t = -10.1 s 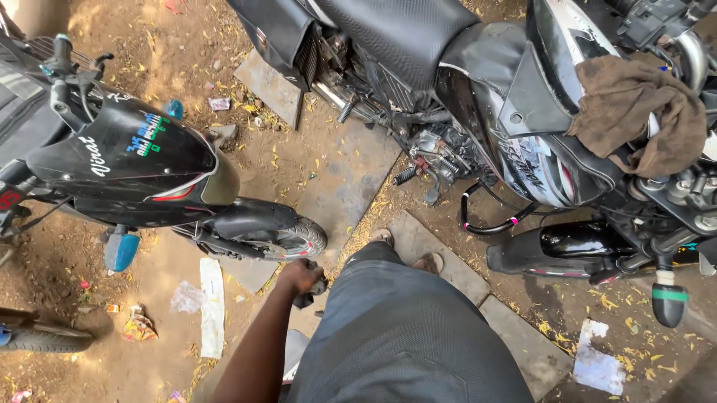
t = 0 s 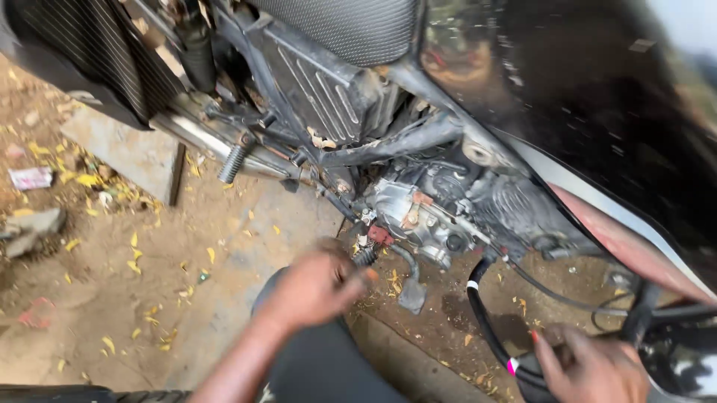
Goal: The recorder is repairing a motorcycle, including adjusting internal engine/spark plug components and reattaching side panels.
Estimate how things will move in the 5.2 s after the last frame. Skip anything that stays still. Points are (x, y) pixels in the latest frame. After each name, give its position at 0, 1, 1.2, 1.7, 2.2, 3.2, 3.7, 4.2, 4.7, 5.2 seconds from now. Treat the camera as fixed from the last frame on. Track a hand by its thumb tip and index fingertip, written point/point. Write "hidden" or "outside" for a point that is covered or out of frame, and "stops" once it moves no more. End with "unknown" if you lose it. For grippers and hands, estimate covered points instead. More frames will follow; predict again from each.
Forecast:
clutch cable with metal adjuster: (465, 226) (439, 215) stops
left hand: (375, 289)/(357, 294) (417, 211)/(431, 203) (418, 212)/(429, 204) (420, 211)/(432, 203) (424, 205)/(434, 195) (418, 206)/(430, 201) stops
right hand: (532, 342)/(544, 333) (443, 225)/(450, 228) (441, 220)/(452, 217) (442, 224)/(455, 216) (441, 238)/(460, 205) (434, 239)/(455, 205) (428, 250)/(466, 217) (428, 243)/(456, 213) (433, 241)/(452, 224) (428, 250)/(464, 216)

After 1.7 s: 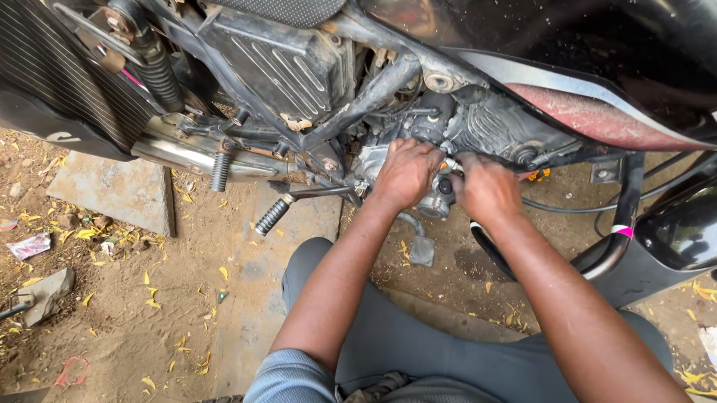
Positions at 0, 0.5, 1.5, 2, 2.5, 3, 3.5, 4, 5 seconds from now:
right hand: (454, 174)/(463, 165) (457, 187)/(466, 154) (452, 187)/(462, 152) (448, 201)/(474, 163) (446, 194)/(464, 161) (450, 191)/(463, 172) (447, 202)/(472, 163) (456, 181)/(466, 163) (454, 187)/(474, 166)

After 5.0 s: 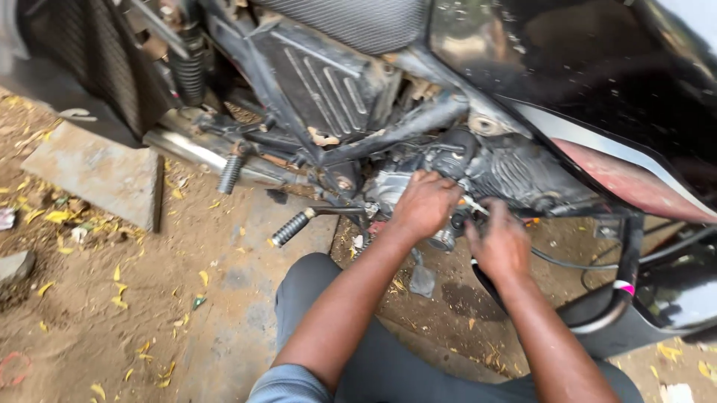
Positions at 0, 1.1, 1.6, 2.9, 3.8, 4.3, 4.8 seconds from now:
left hand: (453, 201)/(454, 201) (438, 209)/(456, 197) (439, 205)/(455, 200) (450, 204)/(456, 202) (443, 208)/(456, 198) stops
right hand: (470, 220)/(491, 203) (477, 216)/(485, 208) (473, 222)/(477, 211) (477, 213)/(480, 204) (470, 222)/(479, 208) stops

